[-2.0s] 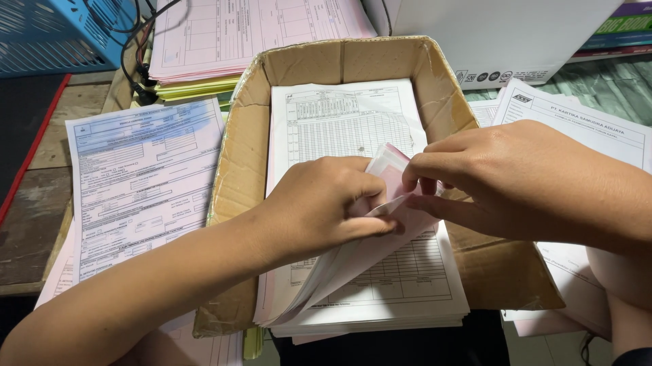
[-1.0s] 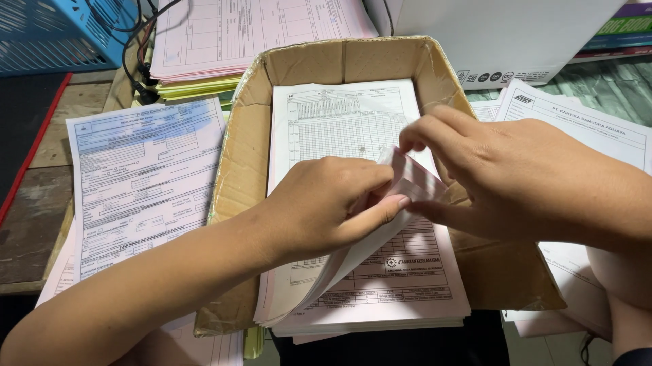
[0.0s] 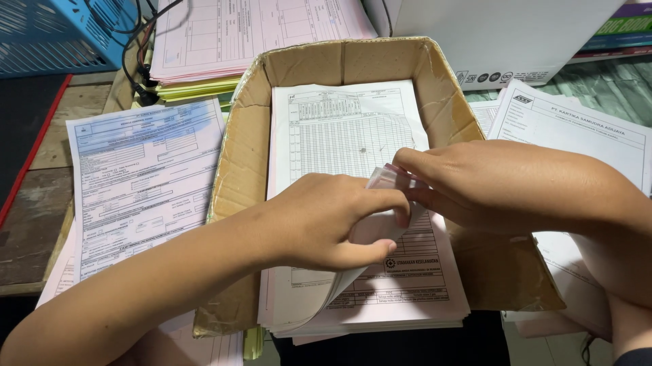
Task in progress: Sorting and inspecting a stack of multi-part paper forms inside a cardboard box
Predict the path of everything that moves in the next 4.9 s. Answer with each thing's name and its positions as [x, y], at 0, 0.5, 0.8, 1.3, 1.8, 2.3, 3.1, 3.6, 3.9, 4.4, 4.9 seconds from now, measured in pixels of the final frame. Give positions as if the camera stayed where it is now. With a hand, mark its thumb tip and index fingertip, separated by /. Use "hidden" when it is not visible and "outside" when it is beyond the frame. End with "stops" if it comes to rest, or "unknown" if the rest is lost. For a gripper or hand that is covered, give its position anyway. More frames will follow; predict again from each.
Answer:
left hand: [388, 247]/[396, 225] [379, 242]/[387, 243] [393, 250]/[390, 240] [401, 245]/[384, 239] [385, 237]/[362, 239] [388, 235]/[364, 235] [381, 244]/[379, 249] [382, 247]/[382, 252] [382, 249]/[382, 254] [390, 242]/[366, 245] [383, 247]/[361, 241]
right hand: [411, 198]/[426, 201] [443, 268]/[465, 224] [441, 315]/[428, 270] [423, 249]/[426, 249] [432, 217]/[452, 218] [430, 213]/[445, 213] [426, 309]/[447, 265] [438, 325]/[432, 278] [437, 306]/[446, 298] [428, 233]/[404, 170] [436, 227]/[425, 195]

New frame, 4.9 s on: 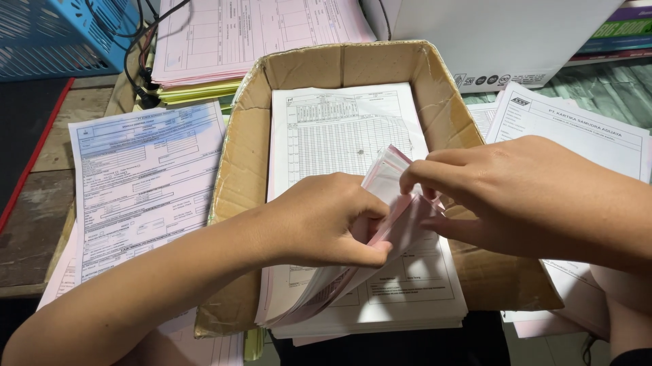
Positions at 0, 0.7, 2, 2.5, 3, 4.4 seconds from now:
left hand: [382, 248]/[359, 243] [398, 240]/[367, 237] [396, 231]/[358, 218] [394, 207]/[395, 213] [403, 231]/[366, 215] [400, 213]/[375, 203]
right hand: [434, 228]/[423, 197] [423, 220]/[424, 212] [418, 214]/[429, 192] [410, 209]/[425, 195] [421, 234]/[412, 185] [430, 226]/[425, 192]

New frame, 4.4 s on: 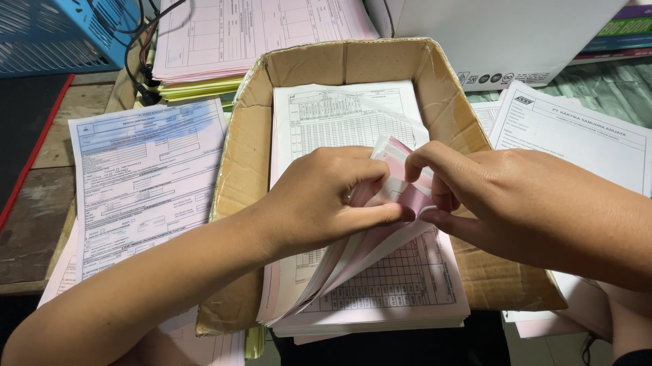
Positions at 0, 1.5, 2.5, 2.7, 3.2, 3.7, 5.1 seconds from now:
left hand: [401, 211]/[377, 200] [392, 215]/[407, 174] [413, 231]/[357, 238] [415, 238]/[359, 239] [401, 260]/[361, 246] [385, 214]/[358, 213] [389, 221]/[358, 219]
right hand: [431, 224]/[426, 190] [418, 205]/[415, 185] [437, 314]/[427, 276] [436, 316]/[416, 265] [431, 225]/[443, 218] [436, 317]/[419, 270] [409, 266]/[415, 252]

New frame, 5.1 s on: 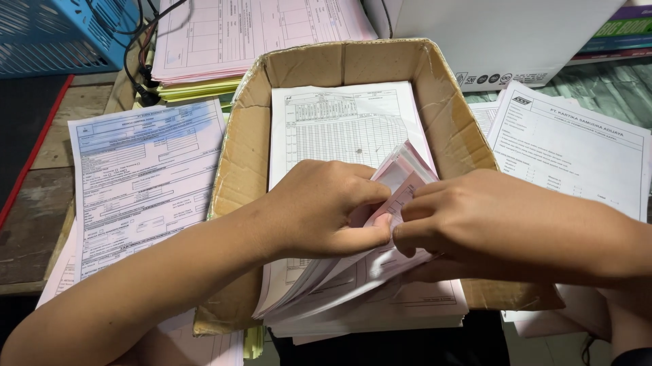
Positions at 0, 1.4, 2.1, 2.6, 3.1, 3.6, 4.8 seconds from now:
left hand: [388, 222]/[357, 220] [392, 226]/[386, 209] [391, 220]/[388, 221] [399, 214]/[371, 212] [383, 219]/[386, 192] [384, 233]/[395, 223] [458, 296]/[465, 303]
right hand: [408, 266]/[414, 252] [428, 226]/[436, 213] [415, 218]/[419, 207] [410, 186]/[421, 178] [418, 194]/[427, 201] [438, 206]/[405, 204] [204, 225]/[251, 208]

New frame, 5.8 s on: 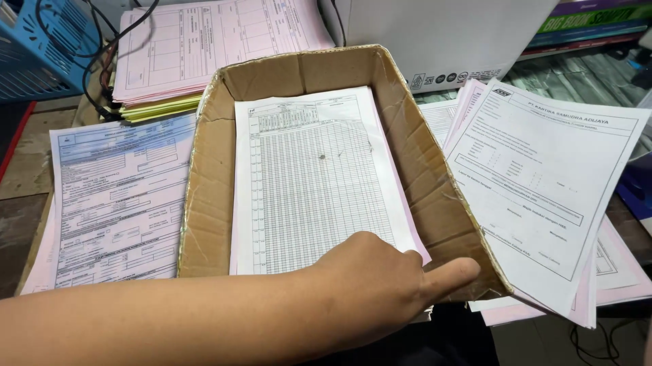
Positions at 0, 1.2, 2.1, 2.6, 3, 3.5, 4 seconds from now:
bundle of white and pink forms with a grid-printed top sheet: [318, 189] [329, 196] [391, 141] [542, 73] [613, 136] [601, 151] [576, 161]
left hand: [412, 284]/[458, 267] [364, 303]/[420, 323] [292, 39]/[289, 28] outside [489, 52]/[491, 41] [488, 37]/[496, 21] [494, 27]/[503, 13]
right hand: [395, 78]/[351, 78] [388, 202]/[369, 216] [627, 83]/[526, 135] outside unknown

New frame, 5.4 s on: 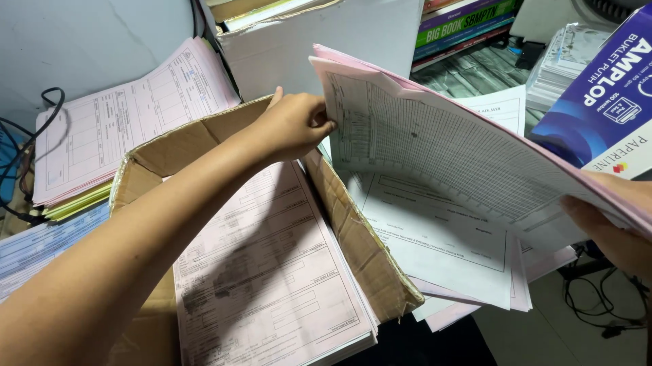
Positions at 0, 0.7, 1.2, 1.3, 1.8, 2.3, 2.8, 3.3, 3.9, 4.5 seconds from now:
bundle of white and pink forms with a grid-printed top sheet: [464, 158] [352, 166] [288, 236] [292, 239] [269, 238] [243, 242] [236, 240] [224, 241] [230, 238] [225, 244]
left hand: [332, 122]/[324, 127] [192, 86]/[175, 96] [197, 172]/[199, 165] [209, 182]/[207, 148] outside/[306, 275] [222, 300]/[212, 326] [214, 339]/[224, 325] [252, 310]/[237, 315] [260, 300]/[273, 304] [262, 307]/[238, 286]
right hand: [573, 209]/[565, 176] [476, 170]/[458, 115] [404, 247]/[366, 222] [394, 237]/[357, 224] [404, 249]/[334, 221] [375, 256]/[343, 240] [343, 296]/[319, 275] [319, 266]/[337, 265] [326, 273]/[332, 275] [303, 285]/[289, 261]

